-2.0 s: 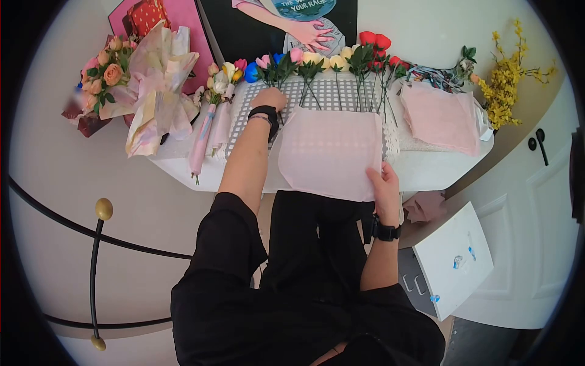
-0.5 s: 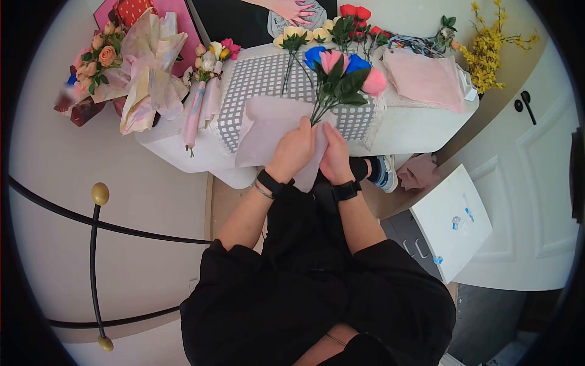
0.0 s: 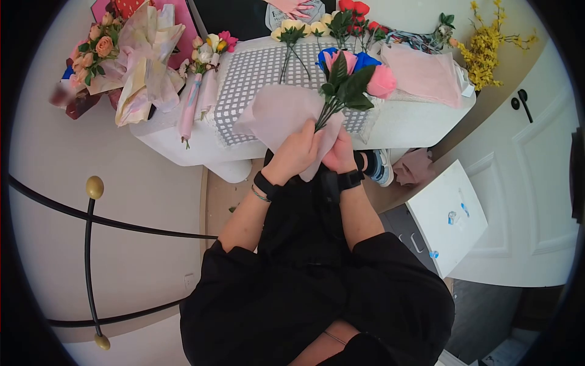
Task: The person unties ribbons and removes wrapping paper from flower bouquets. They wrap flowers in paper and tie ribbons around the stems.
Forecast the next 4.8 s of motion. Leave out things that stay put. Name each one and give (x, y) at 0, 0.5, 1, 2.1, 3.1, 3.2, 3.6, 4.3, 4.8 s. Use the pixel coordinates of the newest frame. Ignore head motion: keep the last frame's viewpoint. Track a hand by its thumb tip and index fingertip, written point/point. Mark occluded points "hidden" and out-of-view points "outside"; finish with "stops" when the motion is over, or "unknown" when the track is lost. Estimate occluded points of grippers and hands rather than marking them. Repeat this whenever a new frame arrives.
bunch of blue and pink roses: (347, 84) (359, 94) (377, 98) (367, 112) (377, 152) (379, 151) (382, 134) (385, 137) (391, 131)
pink wrapping paper sheet: (285, 119) (285, 159) (302, 147) (284, 116) (283, 128) (282, 129) (284, 139) (300, 144) (300, 141)
left hand: (320, 134)/(312, 130) (320, 154)/(325, 149) (306, 168)/(299, 151) (267, 122)/(267, 114) (326, 136)/(333, 124) (331, 139)/(342, 129) (324, 148)/(330, 130) (316, 150)/(316, 128) (314, 145)/(318, 131)
right hand: (336, 121)/(321, 113) (333, 125)/(317, 124) (348, 111)/(329, 106) (335, 117)/(321, 112) (336, 126)/(321, 102) (340, 129)/(322, 103) (351, 121)/(321, 106) (361, 120)/(333, 110) (356, 118)/(340, 108)

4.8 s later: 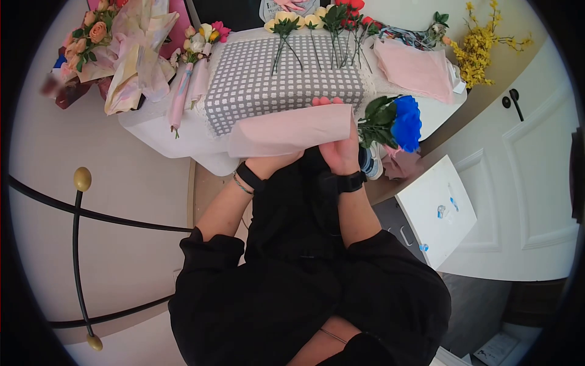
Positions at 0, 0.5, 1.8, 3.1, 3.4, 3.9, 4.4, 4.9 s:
bunch of blue and pink roses: (384, 122) (387, 126) (389, 121) (397, 116) (406, 127) (400, 124) (403, 112) (412, 121)
pink wrapping paper sheet: (292, 130) (305, 116) (302, 120) (315, 111) (327, 109) (317, 108) (317, 111) (329, 115)
left hand: (306, 134)/(311, 120) (293, 133)/(299, 119) (303, 134)/(304, 120) (313, 133)/(311, 126) (301, 126)/(305, 115) (318, 124)/(324, 113) (323, 128)/(326, 114) (299, 129)/(295, 126)
right hand: (350, 108)/(333, 97) (366, 107)/(347, 96) (364, 106)/(341, 94) (366, 102)/(347, 91) (384, 106)/(369, 94) (363, 105)/(354, 89) (358, 108)/(347, 87) (384, 105)/(375, 94)

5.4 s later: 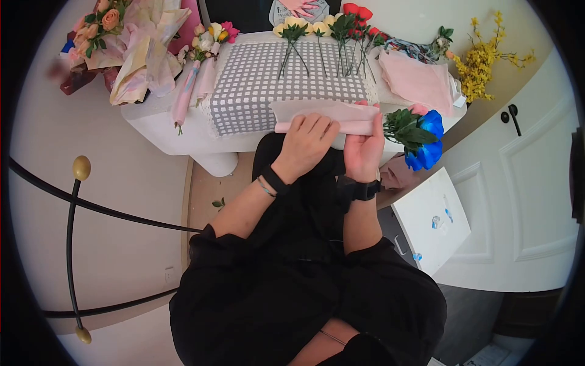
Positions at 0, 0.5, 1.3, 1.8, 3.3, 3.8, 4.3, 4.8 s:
bunch of blue and pink roses: (409, 133) (413, 126) (413, 125) (424, 131) (387, 102) (386, 104) (388, 104) (362, 100)
pink wrapping paper sheet: (327, 115) (325, 117) (327, 122) (338, 120) (327, 150) (326, 142) (321, 153) (312, 163)
left hand: (326, 134)/(333, 123) (330, 129)/(331, 121) (299, 133)/(292, 128) (283, 120)/(291, 108) (326, 159)/(325, 161) (327, 153)/(313, 147) (306, 171)/(294, 172) (316, 163)/(317, 164)
right hand: (382, 116)/(374, 104) (377, 114)/(371, 100) (383, 115)/(375, 108) (398, 119)/(392, 111) (349, 125)/(339, 117) (334, 134)/(335, 118) (340, 136)/(338, 123) (324, 150)/(320, 134)

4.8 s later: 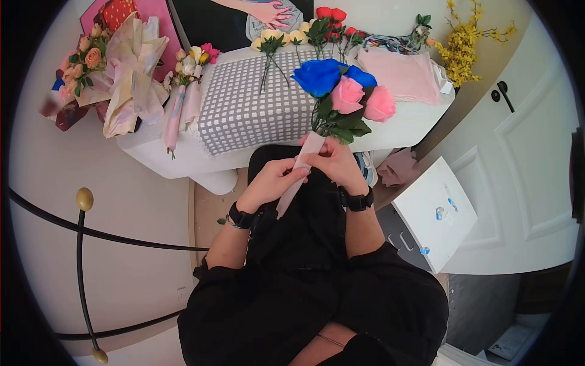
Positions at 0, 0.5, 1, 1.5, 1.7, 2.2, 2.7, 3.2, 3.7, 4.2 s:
bunch of blue and pink roses: (340, 103) (319, 105) (331, 100) (264, 22) (261, 30) (267, 31) (267, 31) (267, 31) (265, 52) hidden
pink wrapping paper sheet: (298, 172) (301, 179) (300, 159) (285, 89) (282, 93) (283, 92) (284, 93) (285, 94) (291, 118) hidden
dark brown ribbon: hidden hidden hidden hidden hidden hidden hidden (344, 7) (244, 25) hidden
left hand: (303, 171)/(304, 172) (306, 178)/(301, 189) (302, 156)/(307, 158) (284, 77)/(289, 79) stops
right hand: (308, 158)/(302, 143) (288, 157)/(275, 150) (295, 128)/(278, 141) (319, 74)/(314, 68) (362, 67)/(362, 67) (355, 47)/(360, 44) (359, 39)/(360, 38) outside unknown

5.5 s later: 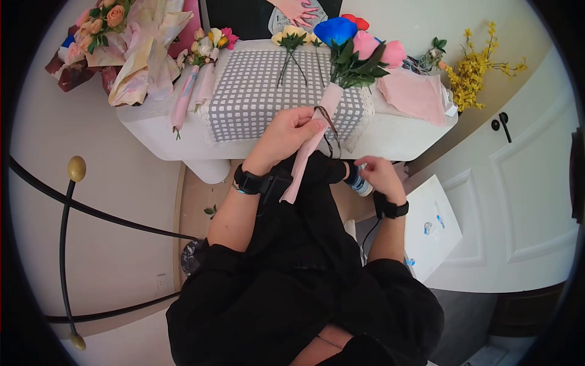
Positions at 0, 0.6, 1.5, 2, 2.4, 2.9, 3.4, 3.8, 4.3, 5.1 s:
bunch of blue and pink roses: (352, 57) (353, 79) (375, 114) (373, 114) (371, 118) (366, 102) (388, 116) (379, 109) (364, 95) (370, 91)
pink wrapping paper sheet: (309, 145) (304, 151) (333, 133) (323, 146) (322, 145) (316, 128) (322, 140) (311, 142) (308, 133) (305, 145)
dark brown ribbon: (329, 124) (321, 136) (324, 143) (323, 132) (318, 134) (314, 139) (318, 148) (314, 150) (310, 141) (312, 146)
left hand: (323, 124)/(324, 127) (314, 136)/(315, 133) (316, 145)/(318, 138) (317, 146)/(320, 137) (314, 147)/(318, 139) (307, 138)/(311, 128) (313, 146)/(318, 143) (309, 145)/(314, 143) (305, 138)/(309, 134) (312, 140)/(317, 129)
right hand: (364, 166)/(360, 159) (339, 153)/(335, 164) (340, 170)/(338, 178) (328, 140)/(332, 134) (327, 141)/(326, 135) (356, 169)/(347, 174) (329, 143)/(316, 138) (320, 157)/(318, 153) (323, 159)/(327, 151) (325, 145)/(319, 146)

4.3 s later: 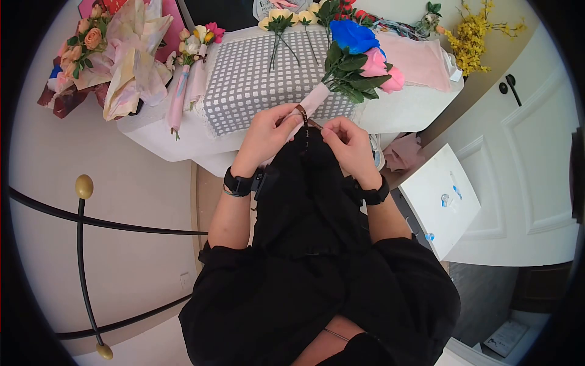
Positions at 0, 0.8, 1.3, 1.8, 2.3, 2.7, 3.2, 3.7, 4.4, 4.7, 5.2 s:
bunch of blue and pink roses: (355, 66) (360, 60) (356, 59) (381, 102) (388, 99) (366, 82) (345, 70) (345, 66) (304, 35) (302, 36) (307, 46)
pink wrapping paper sheet: (302, 113) (299, 126) (299, 122) (313, 125) (328, 129) (314, 121) (303, 115) (308, 107) (277, 82) (276, 88) (291, 72)
dark brown ribbon: (305, 121) (307, 126) (303, 126) (318, 131) (318, 136) (310, 129) (307, 126) (305, 118) (279, 78) stops
left hand: (299, 119)/(304, 114) (305, 119)/(311, 107) (301, 119)/(306, 114) (315, 140)/(320, 131) (312, 138)/(317, 133) (305, 130)/(308, 125) (299, 125)/(292, 106) (301, 120)/(303, 111) (256, 75)/(263, 78) (257, 76)/(263, 76) (283, 74)/(286, 76)
right hand: (322, 138)/(325, 129) (321, 124)/(315, 125) (323, 129)/(318, 136) (327, 124)/(310, 108) (348, 144)/(341, 135) (312, 143)/(305, 132) (320, 137)/(318, 151) (318, 115)/(314, 131) (307, 80)/(308, 88) (308, 85)/(304, 93) (289, 81)/(287, 86)

